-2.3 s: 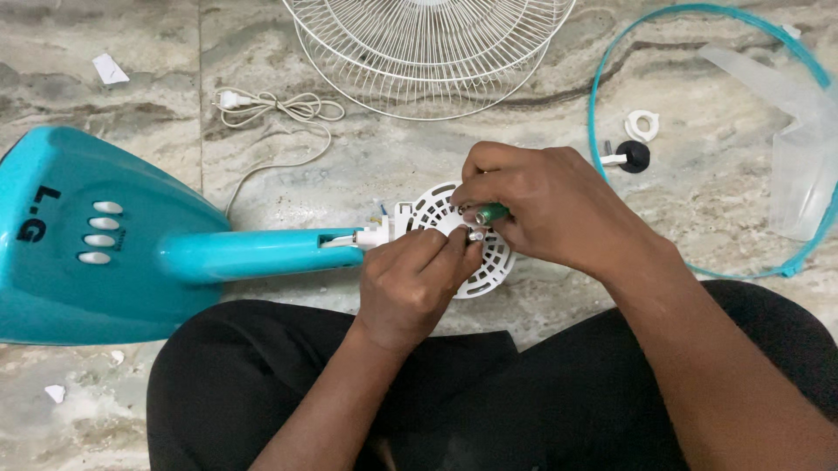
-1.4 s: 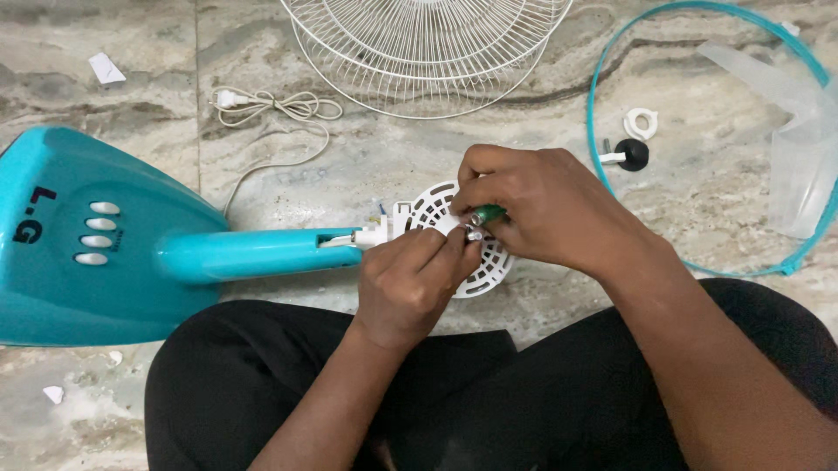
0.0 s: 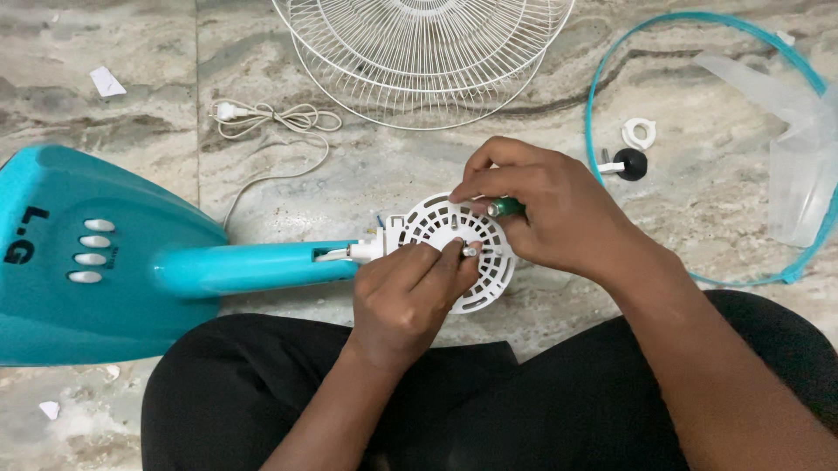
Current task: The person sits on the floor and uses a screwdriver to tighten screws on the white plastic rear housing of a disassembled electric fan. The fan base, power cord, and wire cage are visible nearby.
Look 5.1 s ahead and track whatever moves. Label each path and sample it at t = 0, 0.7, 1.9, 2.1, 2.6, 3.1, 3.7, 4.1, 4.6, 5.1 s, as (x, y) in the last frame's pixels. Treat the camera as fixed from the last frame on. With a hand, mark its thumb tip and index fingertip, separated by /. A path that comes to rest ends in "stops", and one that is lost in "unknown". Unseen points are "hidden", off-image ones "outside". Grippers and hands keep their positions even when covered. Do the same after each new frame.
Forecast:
green-handled screwdriver: (504, 207) (519, 220) (497, 213) (495, 213) (497, 218) (496, 222) (495, 229) (494, 234) stops
left hand: (476, 256)/(462, 243) (472, 258)/(454, 250) (482, 263)/(465, 253) stops
right hand: (484, 220)/(462, 205) (483, 271)/(441, 207) (479, 223)/(462, 218) (478, 223)/(459, 218) (485, 228)/(468, 222) (488, 233)/(469, 225) (495, 229)/(466, 220) (470, 243)/(472, 228) (480, 242)/(467, 224) (482, 243)/(477, 227)

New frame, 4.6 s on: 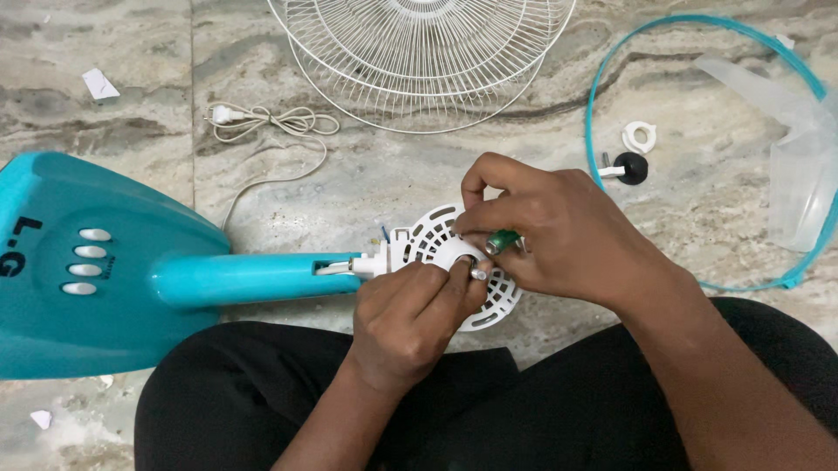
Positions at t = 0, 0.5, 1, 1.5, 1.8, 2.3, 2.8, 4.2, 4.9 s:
green-handled screwdriver: (501, 242) (503, 241) (502, 242) (501, 224) (498, 231) (494, 235) (498, 236) (521, 247) (528, 244)
right hand: (482, 251)/(468, 232) (484, 251)/(479, 235) (482, 258)/(471, 237) (492, 239)/(472, 225) (499, 231)/(470, 225) (520, 237)/(478, 228) (505, 253)/(488, 231) (492, 275)/(471, 218) (498, 281)/(490, 223)

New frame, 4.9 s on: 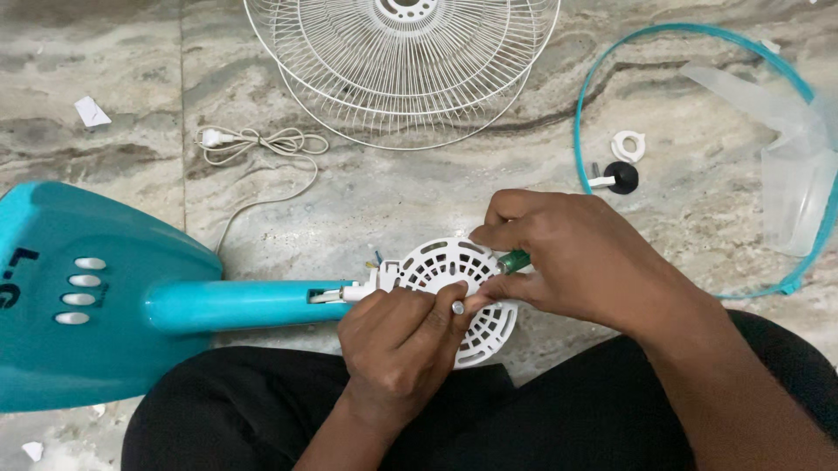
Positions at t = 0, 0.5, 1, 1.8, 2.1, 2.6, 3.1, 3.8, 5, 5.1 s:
green-handled screwdriver: (513, 262) (513, 260) (513, 257) (510, 256) (518, 250) (503, 263) (483, 273) (482, 271) (488, 274) (489, 273)
right hand: (484, 300)/(476, 242) (488, 292)/(477, 247) (490, 290)/(490, 256) (484, 293)/(491, 255) (515, 270)/(486, 235) (497, 263)/(465, 256) (486, 279)/(460, 266) (491, 283)/(462, 264) (482, 290)/(461, 264) (481, 290)/(463, 266)

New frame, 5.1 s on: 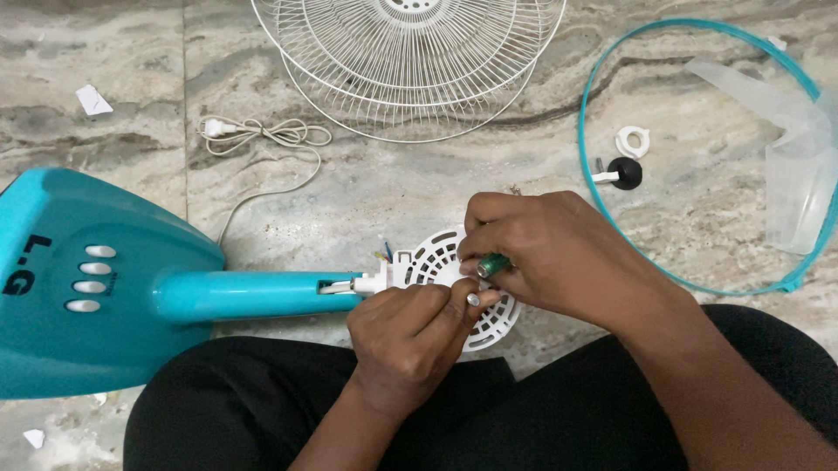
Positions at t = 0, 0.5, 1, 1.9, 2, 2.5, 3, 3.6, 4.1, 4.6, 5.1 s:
green-handled screwdriver: (492, 266) (494, 264) (489, 264) (488, 262) (492, 261) (486, 263) (510, 168) (492, 199) (486, 210) (481, 223) (484, 211)
right hand: (485, 283)/(467, 259) (481, 284)/(467, 260) (483, 290)/(468, 257) (483, 283)/(469, 257) (477, 279)/(467, 255) (478, 282)/(465, 256) (491, 199)/(477, 166) (488, 218)/(468, 202) (481, 229)/(463, 216) (454, 264)/(462, 214) (468, 242)/(458, 201)

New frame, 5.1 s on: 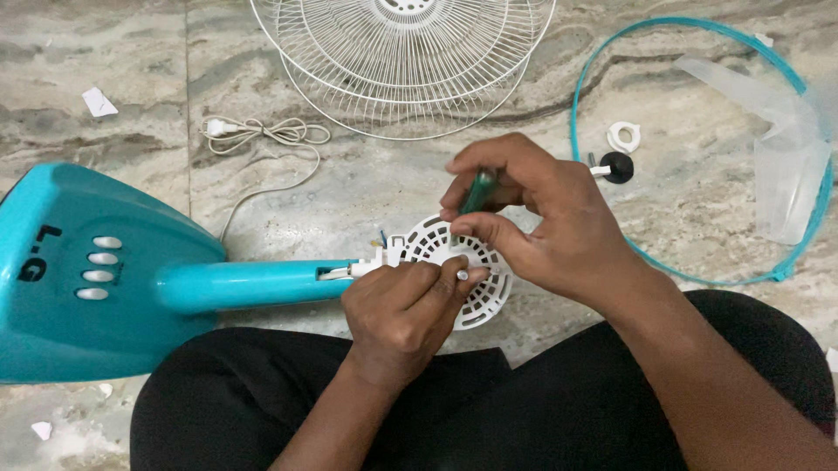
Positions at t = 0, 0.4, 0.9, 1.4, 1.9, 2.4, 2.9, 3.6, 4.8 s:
green-handled screwdriver: (474, 196) (475, 202) (469, 214) (469, 211) (462, 219) (458, 218) (462, 220) hidden (458, 230)
right hand: (459, 226)/(449, 186) (455, 225)/(453, 197) (449, 241)/(447, 204) (448, 245)/(443, 194) (452, 236)/(433, 187) (460, 223)/(431, 187) (456, 236)/(434, 189) (453, 231)/(424, 188) (446, 244)/(432, 206)

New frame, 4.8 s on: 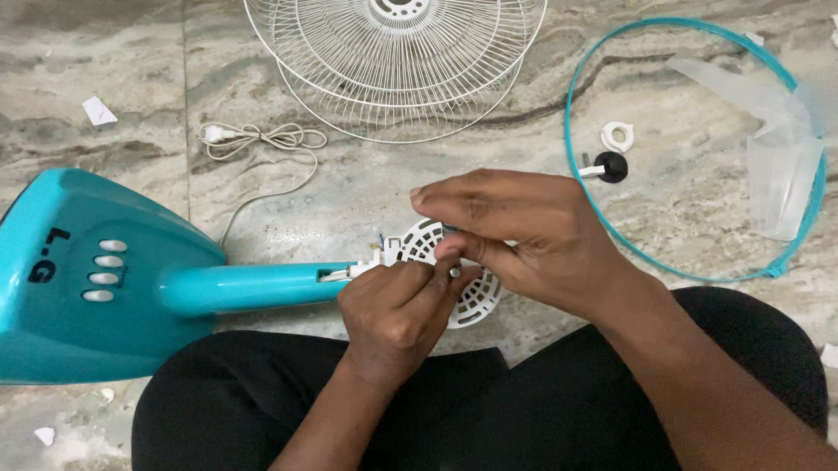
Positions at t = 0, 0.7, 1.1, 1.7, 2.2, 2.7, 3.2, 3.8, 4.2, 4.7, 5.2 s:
right hand: (440, 246)/(425, 209) (441, 243)/(413, 195) (434, 251)/(412, 194) (486, 230)/(429, 212) (479, 231)/(430, 219) (470, 228)/(413, 209) (451, 234)/(447, 211) (478, 223)/(434, 212) (434, 239)/(452, 212) (487, 226)/(432, 216) (459, 223)/(447, 209)

